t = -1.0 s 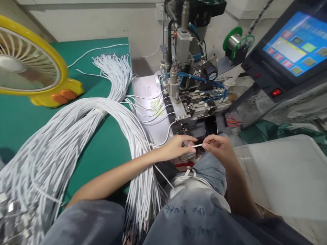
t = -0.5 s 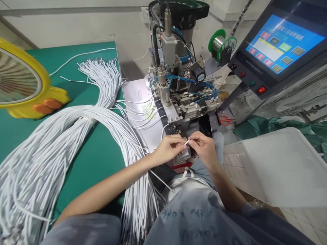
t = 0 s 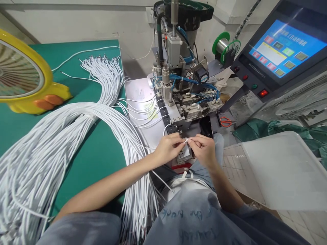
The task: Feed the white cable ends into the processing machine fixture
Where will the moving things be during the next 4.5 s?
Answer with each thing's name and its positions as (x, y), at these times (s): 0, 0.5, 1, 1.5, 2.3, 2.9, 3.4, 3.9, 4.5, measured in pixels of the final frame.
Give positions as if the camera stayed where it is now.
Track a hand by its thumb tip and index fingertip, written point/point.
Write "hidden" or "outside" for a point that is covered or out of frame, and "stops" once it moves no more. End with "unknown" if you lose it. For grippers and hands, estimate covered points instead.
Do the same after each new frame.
white cable: (185, 140) (184, 140) (185, 140) (178, 131) (178, 129) (178, 130) (177, 130) (168, 131) (155, 139)
white cable: (162, 180) (162, 180) (162, 180) (162, 180) (162, 180) (162, 180) (162, 180) (162, 180) (188, 153)
left hand: (185, 143)/(188, 143) (185, 143)/(189, 142) (179, 141)/(183, 142) (177, 136)/(177, 139) (172, 137)/(180, 132) (172, 137)/(179, 134) (172, 137)/(179, 133) (163, 137)/(164, 139) (194, 159)/(193, 157)
right hand: (189, 139)/(188, 146) (188, 139)/(187, 145) (188, 139)/(189, 145) (187, 131)/(183, 132) (183, 129)/(183, 131) (182, 130)/(182, 133) (181, 130)/(182, 132) (188, 131)/(187, 137) (185, 157)/(183, 161)

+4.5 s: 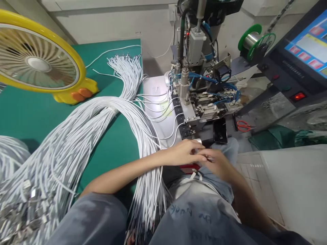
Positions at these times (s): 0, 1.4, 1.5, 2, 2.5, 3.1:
white cable: (200, 154) (200, 142) (200, 142) (197, 139) (192, 131) (192, 131)
left hand: (207, 161)/(205, 158) (200, 144)/(200, 150) (198, 143)/(199, 148) (197, 142)/(197, 143) (185, 134)/(188, 134) (184, 134)/(191, 131)
right hand: (197, 158)/(195, 161) (203, 139)/(199, 141) (203, 141)/(198, 142) (200, 135)/(197, 139) (196, 129)/(195, 131) (195, 130)/(195, 133)

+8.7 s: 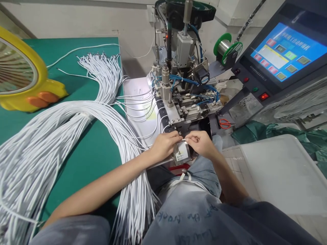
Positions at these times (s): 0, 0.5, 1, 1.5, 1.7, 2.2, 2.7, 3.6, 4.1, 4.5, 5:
white cable: (184, 140) (180, 133) (179, 132) (179, 132) (178, 132) (178, 133) (163, 130) (155, 141) stops
white cable: hidden hidden hidden hidden hidden hidden hidden (186, 156) (187, 142) (186, 141) (186, 144)
left hand: (177, 140)/(182, 141) (177, 138)/(178, 139) (172, 138)/(178, 134) (170, 139)/(179, 135) (171, 139)/(178, 135) (170, 138)/(178, 135) (163, 135)/(165, 134) (193, 160)/(195, 156) (188, 146)/(187, 149) (184, 143)/(186, 144) (187, 147)/(187, 149)
right hand: (186, 139)/(184, 142) (185, 133)/(182, 133) (181, 132)/(181, 134) (181, 132)/(181, 135) (181, 132)/(181, 135) (180, 132)/(181, 135) (178, 148)/(177, 152) (181, 165)/(181, 168) (189, 142)/(187, 142) (187, 140)/(185, 142) (187, 143)/(183, 145)

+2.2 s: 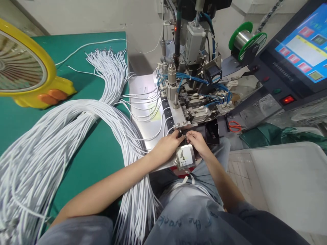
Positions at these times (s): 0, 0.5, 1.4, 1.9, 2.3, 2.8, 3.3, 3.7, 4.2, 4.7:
white cable: (184, 137) (168, 134) (159, 145) stops
white cable: hidden hidden (190, 168) (196, 152) (194, 149) (193, 154) (191, 149) (186, 137) (184, 137) (183, 137)
left hand: (175, 141)/(183, 137) (167, 138)/(169, 136) (200, 170)/(201, 164) (194, 153)/(193, 155) (190, 149)/(192, 150) (193, 154)/(193, 155) (188, 149)/(190, 151) (178, 142)/(179, 142) (175, 141)/(183, 137) (175, 142)/(182, 138)
right hand: (185, 135)/(186, 138) (183, 153)/(182, 157) (186, 173)/(185, 176) (196, 148)/(194, 147) (194, 146)/(191, 148) (193, 149)/(189, 150) (192, 145)/(190, 147) (191, 137)/(188, 136) (187, 135)/(187, 137) (187, 134)/(187, 136)

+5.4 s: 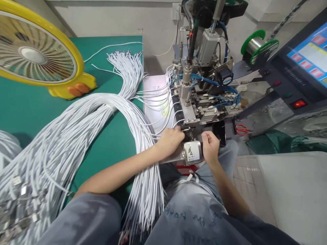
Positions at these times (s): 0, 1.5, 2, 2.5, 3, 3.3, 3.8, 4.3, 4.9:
white cable: hidden (208, 145) (205, 144) (203, 141) (203, 144) (200, 141) (194, 131) (193, 131) (191, 130)
left hand: (176, 135)/(176, 137) (203, 149)/(203, 152) (200, 145)/(202, 146) (197, 143)/(200, 144) (198, 145)/(198, 150) (195, 144)/(197, 145) (186, 136)/(184, 138) (182, 137)/(192, 133) (182, 137)/(189, 133)
right hand: (200, 136)/(198, 140) (211, 142)/(204, 144) (204, 143)/(203, 150) (203, 141)/(203, 150) (203, 144)/(198, 146) (202, 141)/(200, 146) (198, 132)/(195, 132) (194, 131)/(193, 133) (193, 130)/(193, 133)

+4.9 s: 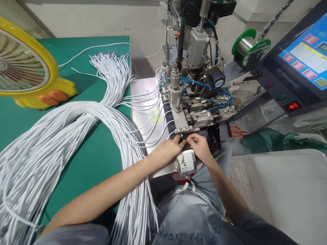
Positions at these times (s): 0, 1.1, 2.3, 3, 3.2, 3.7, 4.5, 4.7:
white cable: (184, 140) (163, 134) hidden (161, 146) stops
white cable: hidden (154, 188) (196, 162) (194, 152) (193, 153) (192, 149) (186, 141) (186, 141)
left hand: (176, 147)/(183, 141) (169, 144)/(171, 143) (193, 164)/(198, 165) (193, 156)/(196, 157) (194, 157)/(194, 159) (184, 151)/(189, 151) (181, 144)/(179, 148) (180, 145)/(181, 145)
right hand: (187, 138)/(187, 140) (154, 186)/(155, 191) unknown

